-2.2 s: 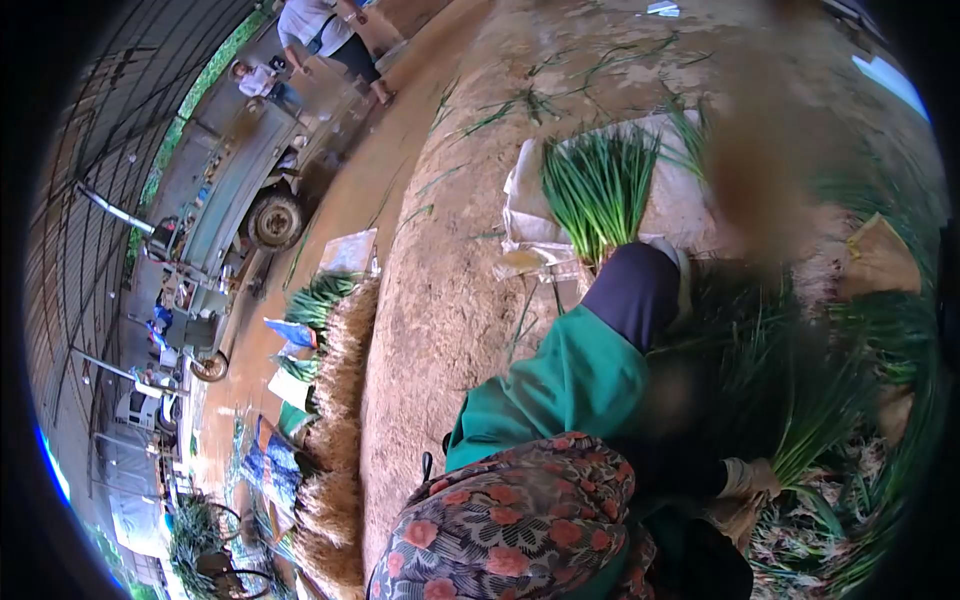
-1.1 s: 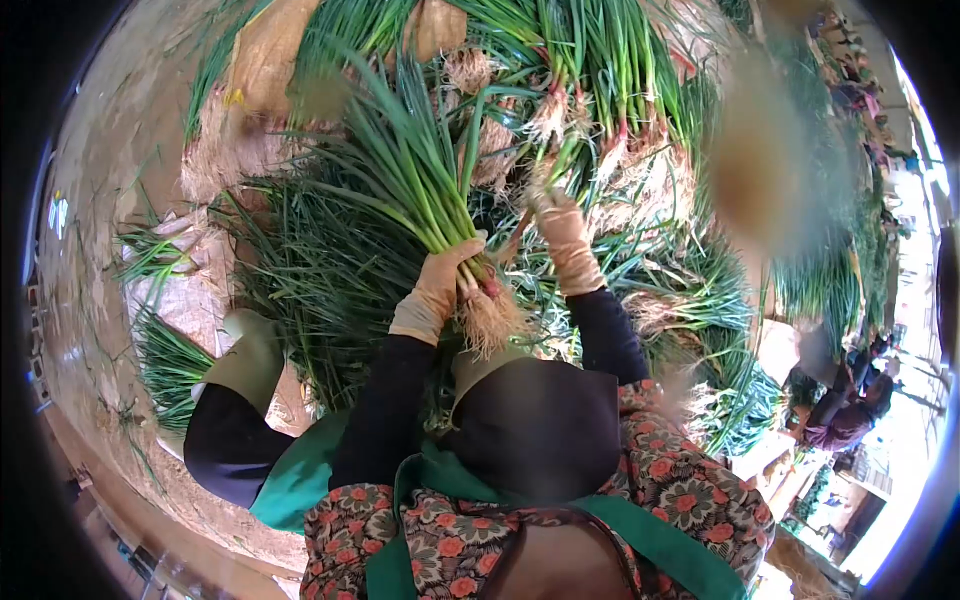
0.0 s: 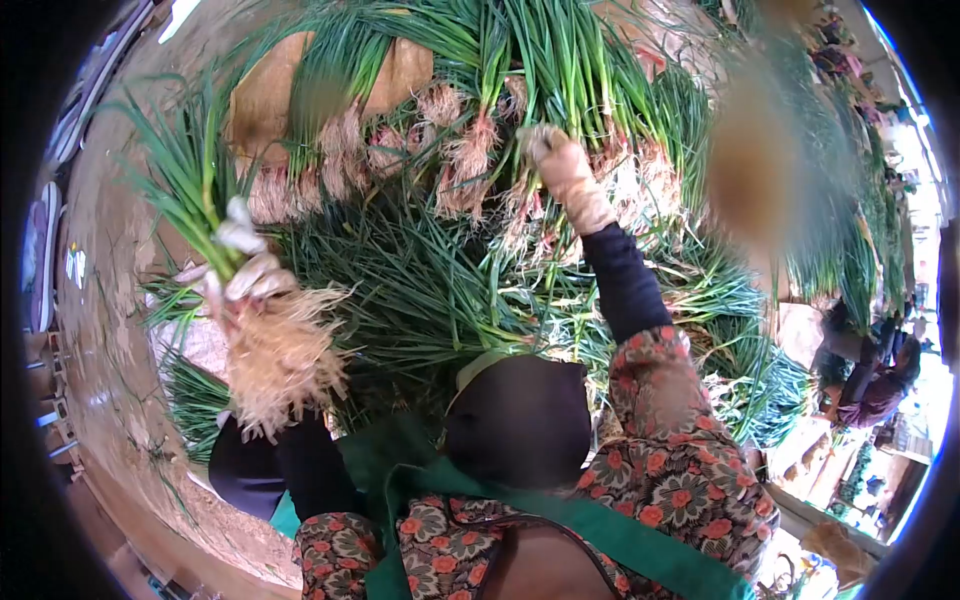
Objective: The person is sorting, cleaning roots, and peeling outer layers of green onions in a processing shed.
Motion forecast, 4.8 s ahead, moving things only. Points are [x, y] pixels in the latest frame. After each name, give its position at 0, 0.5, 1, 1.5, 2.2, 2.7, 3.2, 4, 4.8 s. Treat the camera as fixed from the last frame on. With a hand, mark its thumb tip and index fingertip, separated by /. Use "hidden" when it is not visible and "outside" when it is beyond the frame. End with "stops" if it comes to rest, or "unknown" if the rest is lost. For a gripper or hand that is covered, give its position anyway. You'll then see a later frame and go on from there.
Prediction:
thick bunch of green onions: [210, 232] [386, 175] [434, 222] [430, 234] [410, 230] [416, 198] [454, 209] [433, 206] [457, 218]
left hand: [214, 265]/[249, 204] [418, 192]/[433, 198] [470, 247]/[479, 254] [466, 258]/[478, 265] [423, 257]/[449, 266] [415, 232]/[459, 206] [474, 226]/[490, 232] [438, 232]/[472, 227] [468, 240]/[480, 258]
right hand: [522, 146]/[518, 143] [468, 166]/[470, 162] [471, 211]/[495, 205] [473, 213]/[462, 214] [471, 211]/[461, 214] [537, 197]/[545, 183] [511, 261]/[506, 249] [547, 193]/[555, 181] [499, 208]/[495, 217]

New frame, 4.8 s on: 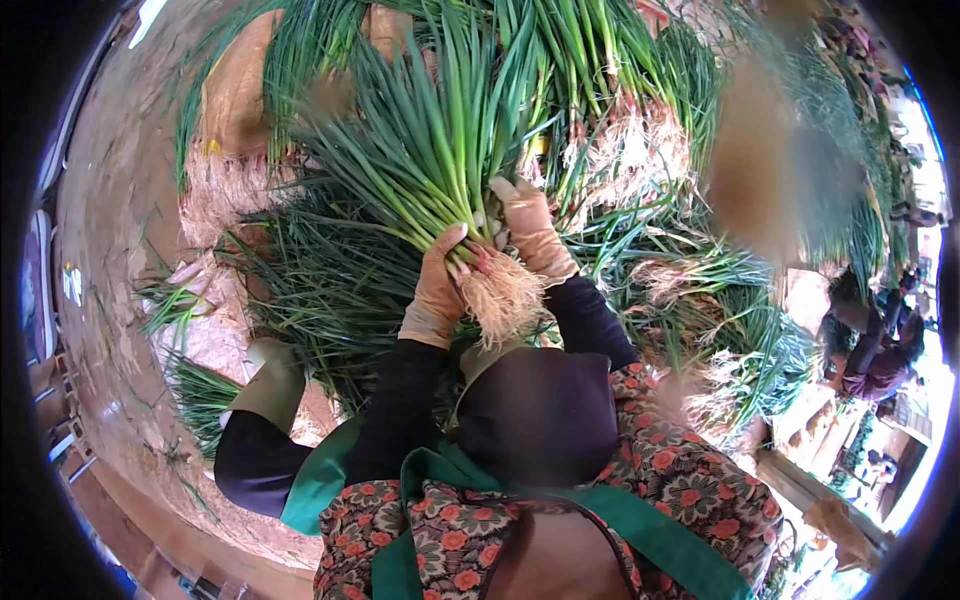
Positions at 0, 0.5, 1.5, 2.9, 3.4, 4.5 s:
thick bunch of green onions: [447, 198] [403, 212] [414, 219] [456, 210] [447, 204] [425, 218]
left hand: [460, 224]/[474, 242] [408, 246]/[441, 231] [406, 247]/[443, 232] [477, 240]/[498, 258] [440, 239]/[471, 238] [424, 252]/[463, 247]
right hand: [493, 182]/[490, 191] [547, 142]/[531, 151] [461, 205]/[464, 202] [491, 192]/[497, 188] [548, 153]/[526, 165] [522, 255]/[529, 252]

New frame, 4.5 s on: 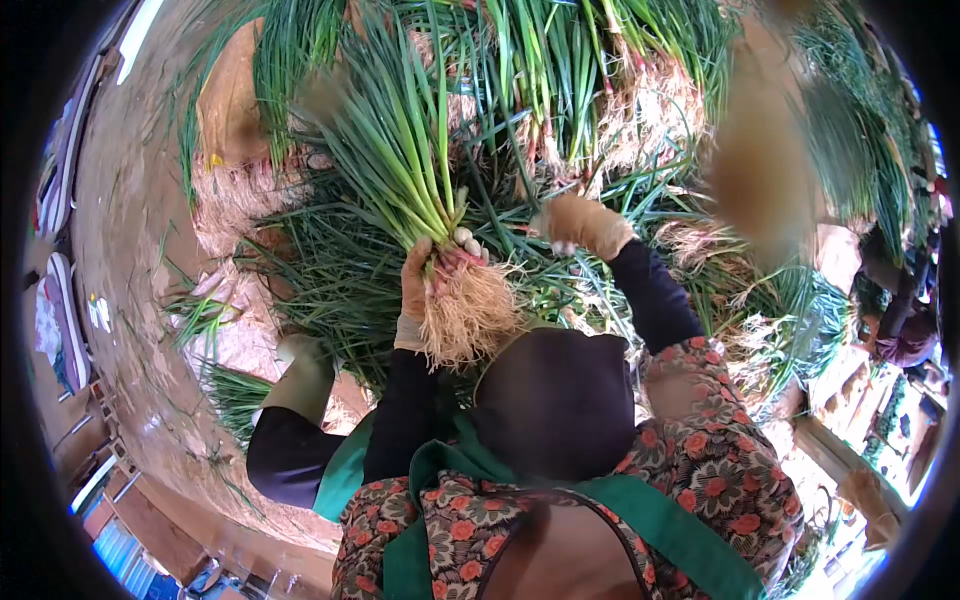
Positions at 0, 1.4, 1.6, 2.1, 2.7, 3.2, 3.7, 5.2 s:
thick bunch of green onions: [422, 202] [446, 176] [435, 180] [428, 201] [417, 205] [425, 209] [388, 218] [224, 384]
left hand: [424, 237]/[465, 227] [464, 201]/[494, 196] [453, 209]/[484, 199] [430, 236]/[467, 220] [420, 241]/[457, 225] [442, 232]/[472, 222] [389, 260]/[425, 235] [217, 392]/[221, 382]
right hand: [536, 227]/[543, 223] [517, 219]/[513, 194] [521, 220]/[510, 206] [489, 207]/[497, 186] [514, 207]/[525, 203] [534, 212]/[530, 204] [490, 207]/[495, 175] [531, 133]/[529, 124]

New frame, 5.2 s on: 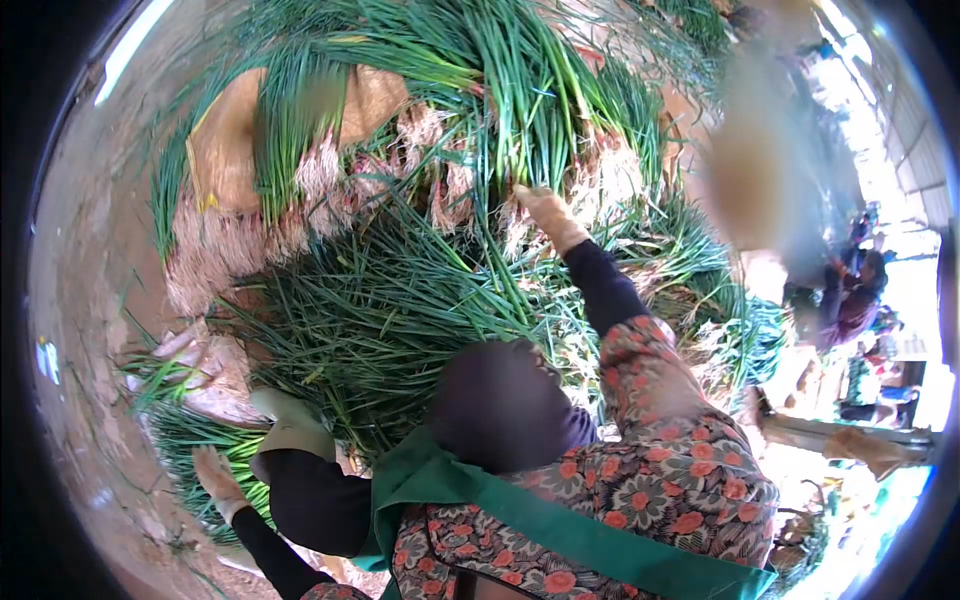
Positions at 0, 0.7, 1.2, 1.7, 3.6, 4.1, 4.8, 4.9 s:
thick bunch of green onions: [207, 447] [295, 442] stops
small bunch of green onions: hidden [540, 229] [529, 224] [512, 238] [466, 233] [476, 246] [441, 197] [433, 154]
left hand: [203, 454]/[204, 445] [510, 244]/[519, 251] [527, 264]/[534, 267] [490, 281]/[505, 295] [481, 270]/[479, 266] [505, 285]/[495, 281] [467, 249]/[456, 227] [446, 211]/[434, 166]
right hand: [520, 200]/[517, 193] [547, 253]/[541, 251] [526, 297]/[521, 291] [495, 259]/[479, 274] [482, 302]/[482, 304] [506, 310]/[509, 296] [489, 316]/[493, 329] [518, 238]/[516, 236]

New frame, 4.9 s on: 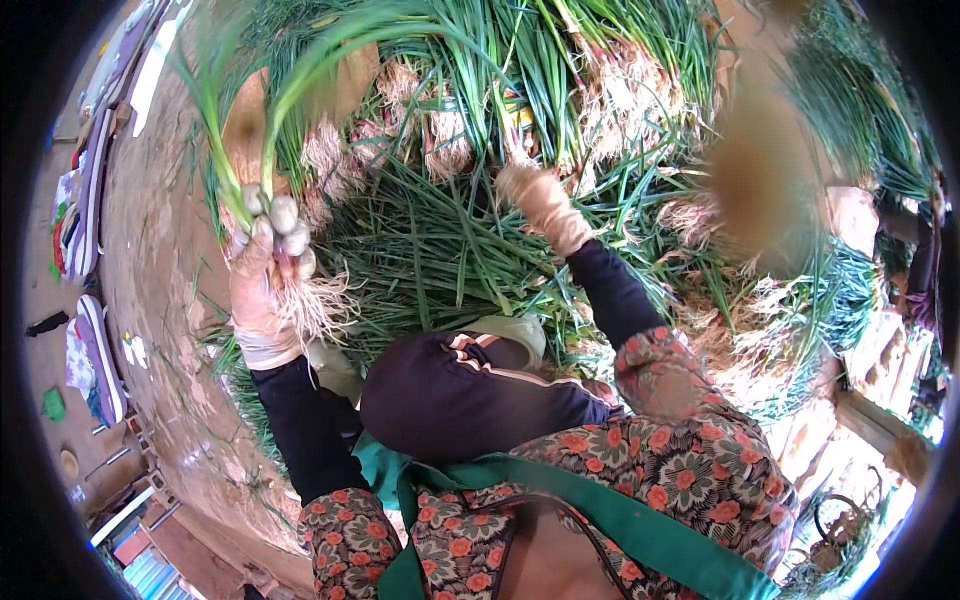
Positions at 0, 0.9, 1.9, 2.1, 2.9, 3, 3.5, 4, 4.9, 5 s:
small bunch of green onions: [245, 180] [428, 204] [438, 209] [430, 211] [272, 199] [266, 175] [415, 185] [399, 215] [263, 188] [283, 181]
left hand: [261, 225]/[261, 182] [459, 234]/[459, 234] [470, 238]/[463, 240] [464, 235]/[457, 240] [275, 232]/[280, 248] [282, 212]/[297, 210] [453, 209]/[452, 203] [425, 241]/[431, 225] [273, 226]/[267, 223] [309, 207]/[310, 201]
right hand: [502, 182]/[505, 179] [454, 209]/[446, 215] [475, 174]/[476, 178] [479, 181]/[482, 168] [540, 207]/[538, 202] [542, 208]/[545, 201] [472, 240]/[480, 233] [437, 192]/[426, 203] [483, 143]/[487, 145] [504, 123]/[501, 135]

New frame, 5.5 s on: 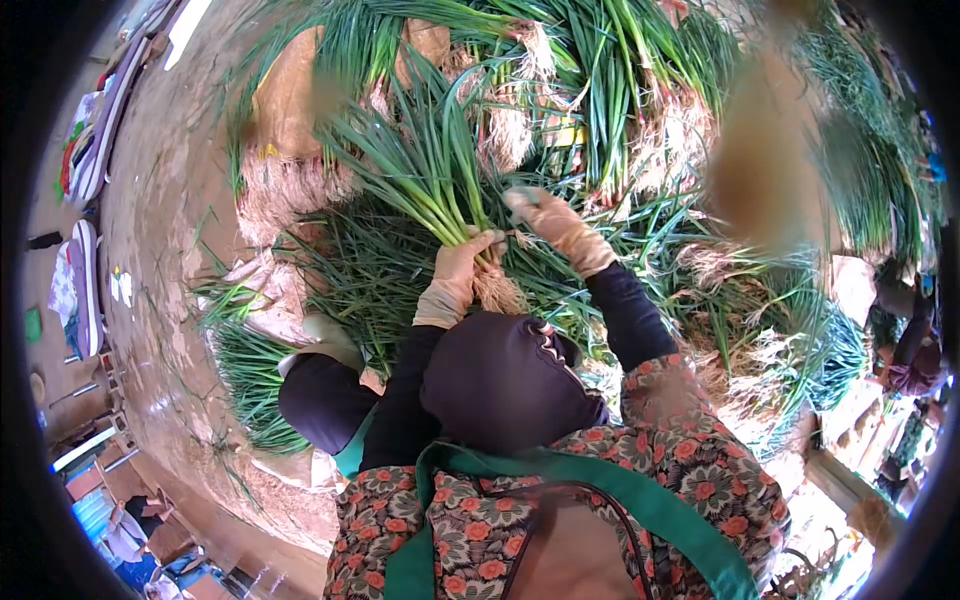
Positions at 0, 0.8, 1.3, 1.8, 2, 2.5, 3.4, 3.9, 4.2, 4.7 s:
small bunch of green onions: [446, 207] [449, 209] [451, 214] [454, 205] [468, 205] [436, 197] [495, 139] [490, 154] [456, 171] [461, 185]
left hand: [490, 233]/[493, 234] [463, 229]/[484, 229] [476, 229]/[488, 234] [486, 224]/[491, 231] [492, 227]/[503, 237] [466, 226]/[475, 234] [544, 169]/[547, 187] [501, 173]/[512, 178] [493, 202]/[495, 193] [491, 205]/[500, 214]
right hand: [507, 206]/[505, 207] [493, 190]/[491, 210] [487, 209]/[483, 209] [503, 188]/[493, 190] [533, 168]/[516, 175] [524, 212]/[524, 214] [563, 208]/[568, 190] [531, 265]/[513, 256] [551, 226]/[551, 225] [508, 245]/[507, 229]

